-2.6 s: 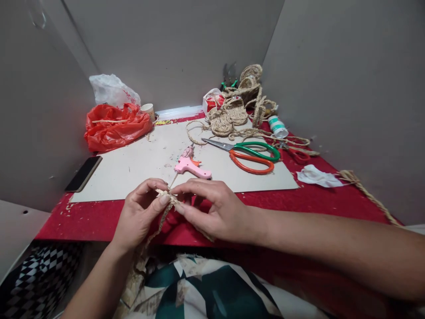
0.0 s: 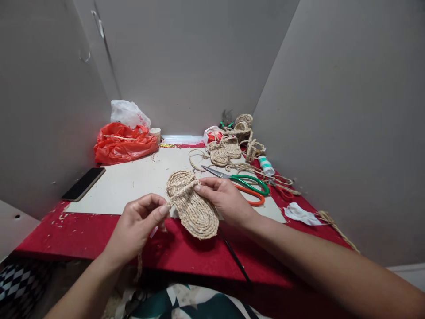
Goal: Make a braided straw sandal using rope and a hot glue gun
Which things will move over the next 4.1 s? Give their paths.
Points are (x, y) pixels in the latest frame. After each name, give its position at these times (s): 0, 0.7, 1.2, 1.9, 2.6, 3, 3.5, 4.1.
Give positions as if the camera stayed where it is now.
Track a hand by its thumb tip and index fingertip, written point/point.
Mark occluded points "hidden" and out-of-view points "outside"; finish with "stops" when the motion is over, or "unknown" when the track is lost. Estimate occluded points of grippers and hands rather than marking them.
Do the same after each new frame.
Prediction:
woven straw sandal: (193, 206) (191, 207) (190, 204) (190, 198) (186, 191) (178, 192) (182, 198) (182, 198)
length of braided straw rope: (140, 260) (143, 248) (145, 239) (145, 231) (144, 223) (140, 220) (143, 222) (143, 224)
left hand: (168, 208)/(168, 211) (169, 200)/(159, 201) (166, 195)/(160, 189) (170, 191)/(163, 188) (169, 184)/(164, 187) (165, 183)/(162, 187) (170, 187)/(166, 190) (170, 187)/(166, 190)
right hand: (191, 190)/(194, 191) (195, 189)/(194, 191) (193, 187)/(191, 188) (197, 182)/(192, 183) (190, 178)/(189, 180) (190, 178)/(191, 172) (194, 185)/(191, 186) (194, 188)/(192, 188)

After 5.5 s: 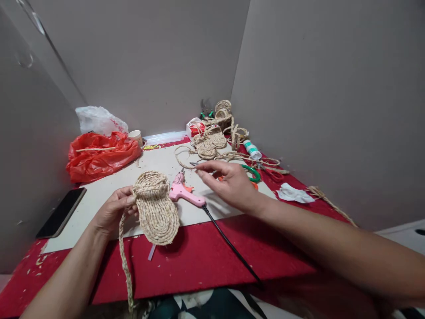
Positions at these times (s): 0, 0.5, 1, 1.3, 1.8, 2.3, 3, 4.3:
woven straw sandal: (155, 208) (126, 188) (119, 193) (121, 196) (147, 203) (170, 204) (157, 203) (152, 206)
length of braided straw rope: (124, 257) (108, 249) (102, 260) (103, 256) (114, 262) (114, 249) (113, 256) (120, 252)
pink hot glue gun: (181, 191) (181, 191) (178, 193) (199, 152) (193, 169) (198, 165) (190, 166) (196, 213)
left hand: (136, 201)/(139, 199) (105, 186)/(109, 178) (98, 195)/(103, 185) (100, 195)/(106, 183) (125, 198)/(131, 185) (114, 190)/(132, 173) (145, 193)/(150, 184) (144, 200)/(143, 197)
right hand: (202, 173)/(195, 171) (213, 188)/(211, 186) (187, 198)/(189, 191) (208, 165)/(202, 153) (165, 195)/(173, 193) (173, 192)/(179, 187) (176, 177)/(171, 172) (193, 222)/(201, 220)

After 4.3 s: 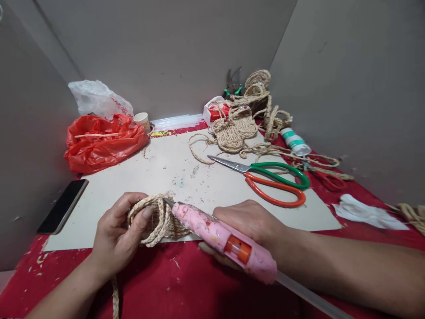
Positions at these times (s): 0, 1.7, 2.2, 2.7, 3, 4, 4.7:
woven straw sandal: (159, 220) (177, 219) (177, 220) (177, 217) (177, 222) (120, 187) (129, 240)
length of braided straw rope: (115, 294) (116, 304) (116, 308) (117, 306) (119, 301) (93, 279) outside
pink hot glue gun: (222, 239) hidden (198, 203) (209, 200) (203, 204) (212, 191) hidden
left hand: (148, 211)/(148, 207) (170, 242)/(182, 238) (171, 239)/(179, 236) (170, 240)/(181, 236) (174, 241)/(185, 238) (100, 184)/(91, 173) (102, 214)/(108, 198)

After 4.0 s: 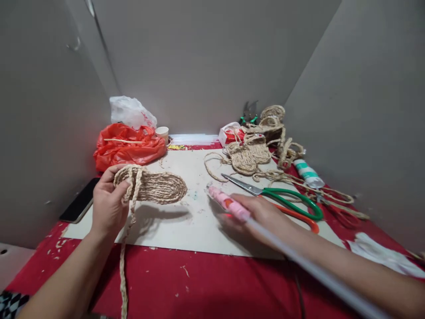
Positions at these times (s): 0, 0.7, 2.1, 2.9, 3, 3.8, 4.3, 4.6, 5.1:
woven straw sandal: (150, 186) (163, 225) (163, 221) (157, 219) (158, 218) (161, 216) (179, 199) (194, 198) (194, 220)
length of braided straw rope: (122, 261) (102, 296) (105, 295) (101, 294) (102, 294) (95, 308) (118, 295) (129, 302) outside
left hand: (135, 180)/(129, 170) (142, 204)/(144, 193) (158, 210)/(152, 198) (150, 206)/(146, 190) (150, 205)/(147, 189) (145, 202)/(146, 185) (124, 183)/(145, 183) (170, 235)/(171, 230) (160, 242)/(149, 241)
right hand: (223, 216)/(230, 220) (169, 224)/(160, 199) (165, 214)/(166, 213) (162, 234)/(145, 199) (162, 234)/(146, 198) (168, 228)/(164, 178) (179, 217)/(188, 220) (201, 217)/(207, 220) (213, 247)/(204, 240)

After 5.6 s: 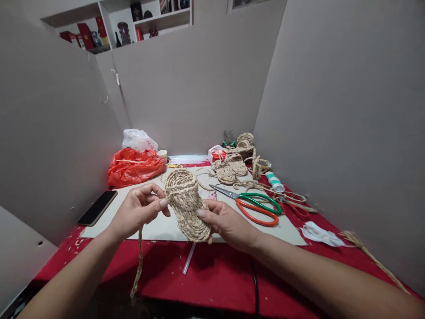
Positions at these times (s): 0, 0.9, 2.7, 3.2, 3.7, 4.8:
woven straw sandal: (188, 206) (186, 210) (178, 213) stops
length of braided straw rope: (140, 253) (149, 248) (149, 256) stops
scissors with green and orange handles: (247, 202) (247, 202) (252, 203) (241, 208) (209, 226) (204, 226)
right hand: (198, 212)/(194, 217) (192, 211)/(195, 221) (254, 206)/(265, 208) (227, 200)/(231, 220) (188, 216)/(199, 241) (179, 220)/(195, 238)

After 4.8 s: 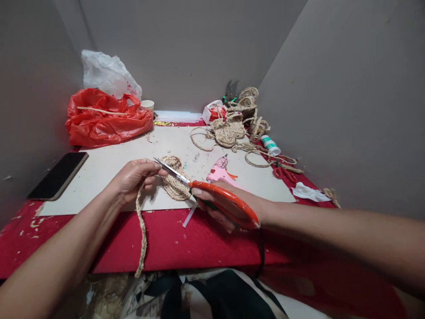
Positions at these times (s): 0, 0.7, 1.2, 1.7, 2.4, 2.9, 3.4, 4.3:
woven straw sandal: (175, 179) (175, 179) (175, 179) (175, 179) (175, 179) (175, 179) (175, 180) (167, 171)
length of braided straw rope: (143, 227) (119, 225) (101, 191) (83, 158) (88, 162) stops
scissors with green and orange handles: (203, 191) (219, 197) (251, 166) (254, 166) (260, 164) stops
left hand: (161, 169)/(157, 171) (134, 154)/(130, 157) unknown
right hand: (188, 191)/(206, 209) (215, 198)/(231, 216) (256, 165)/(272, 170) unknown

